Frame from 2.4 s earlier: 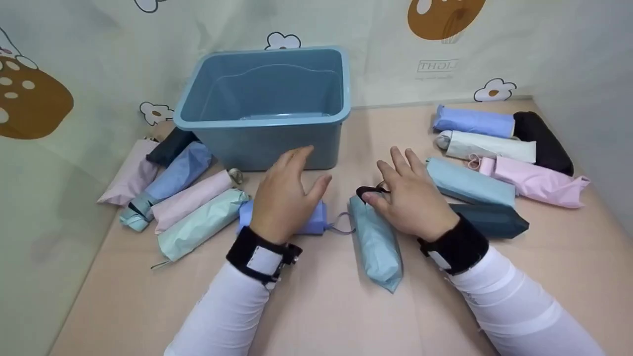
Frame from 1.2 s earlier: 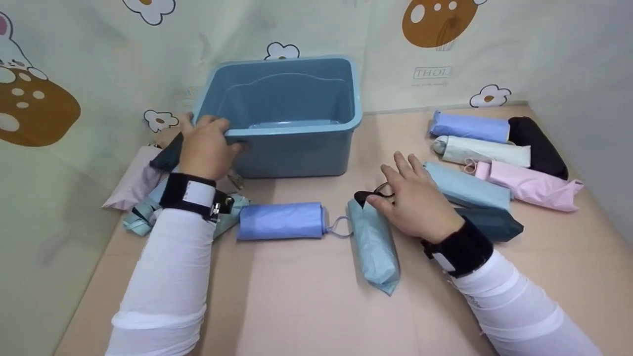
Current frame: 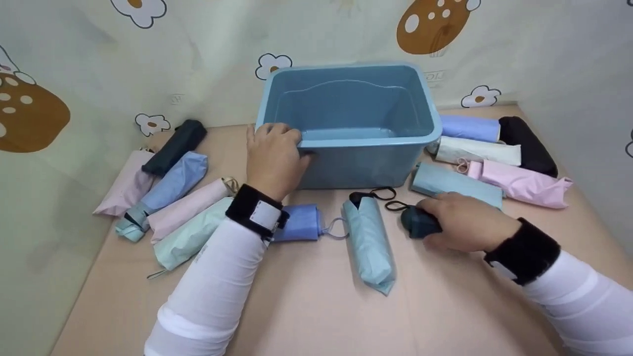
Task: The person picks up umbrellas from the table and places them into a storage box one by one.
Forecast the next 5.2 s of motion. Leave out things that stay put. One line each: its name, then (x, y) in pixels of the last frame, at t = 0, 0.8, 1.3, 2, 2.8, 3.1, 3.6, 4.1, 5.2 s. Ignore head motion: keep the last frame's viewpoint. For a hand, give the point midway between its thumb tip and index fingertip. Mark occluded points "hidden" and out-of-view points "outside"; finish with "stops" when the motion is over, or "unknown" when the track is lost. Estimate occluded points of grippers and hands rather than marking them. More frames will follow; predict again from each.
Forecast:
dark teal folded umbrella: (453, 225) (455, 209) (468, 131) (393, 105) (387, 126) (384, 128) (381, 130) (379, 131) (376, 130)
right hand: (421, 228) (414, 206) (476, 106) (395, 89) (385, 123) (376, 130) (372, 132) (376, 139) (372, 135)

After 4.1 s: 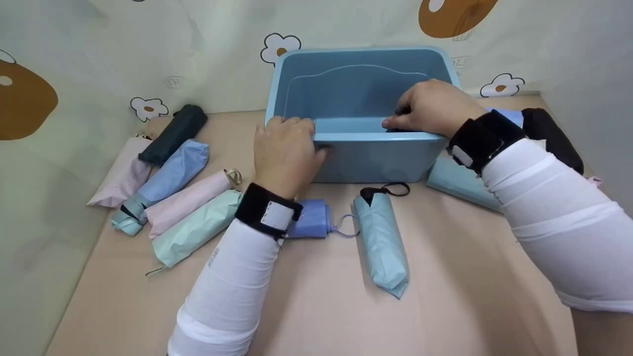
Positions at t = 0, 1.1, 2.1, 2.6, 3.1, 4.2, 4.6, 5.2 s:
right hand: (393, 131) (387, 127) (388, 112) stops

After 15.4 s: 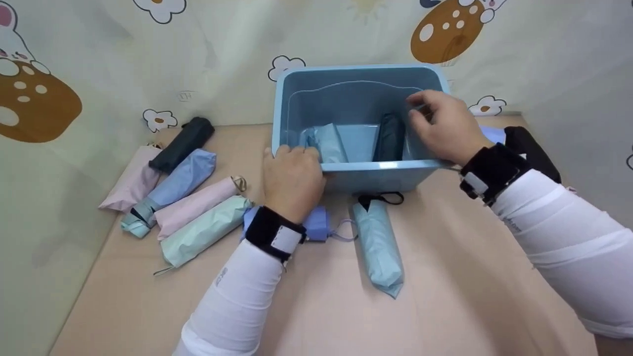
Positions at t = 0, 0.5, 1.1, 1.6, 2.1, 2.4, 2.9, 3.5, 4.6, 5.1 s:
bright pink folded umbrella: (498, 190) (498, 190) (525, 198) (522, 198) (529, 171) (534, 119) (416, 116) (364, 160) stops
right hand: (407, 110) (494, 145) (512, 202) (512, 201) (519, 179) (514, 124) (406, 94) (407, 121) (362, 236) (370, 234)

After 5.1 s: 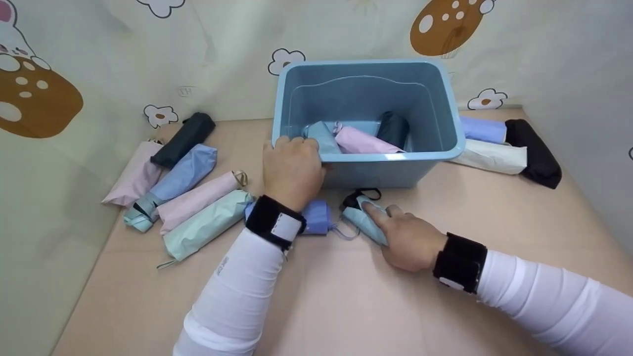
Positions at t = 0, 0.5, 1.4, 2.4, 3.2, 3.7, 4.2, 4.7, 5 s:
light blue umbrella with black handle: (380, 228) (381, 208) (400, 101) (381, 136) stops
right hand: (370, 226) (369, 208) (393, 97) (408, 111) (417, 125) (459, 110) (476, 149) (482, 159) (479, 169)

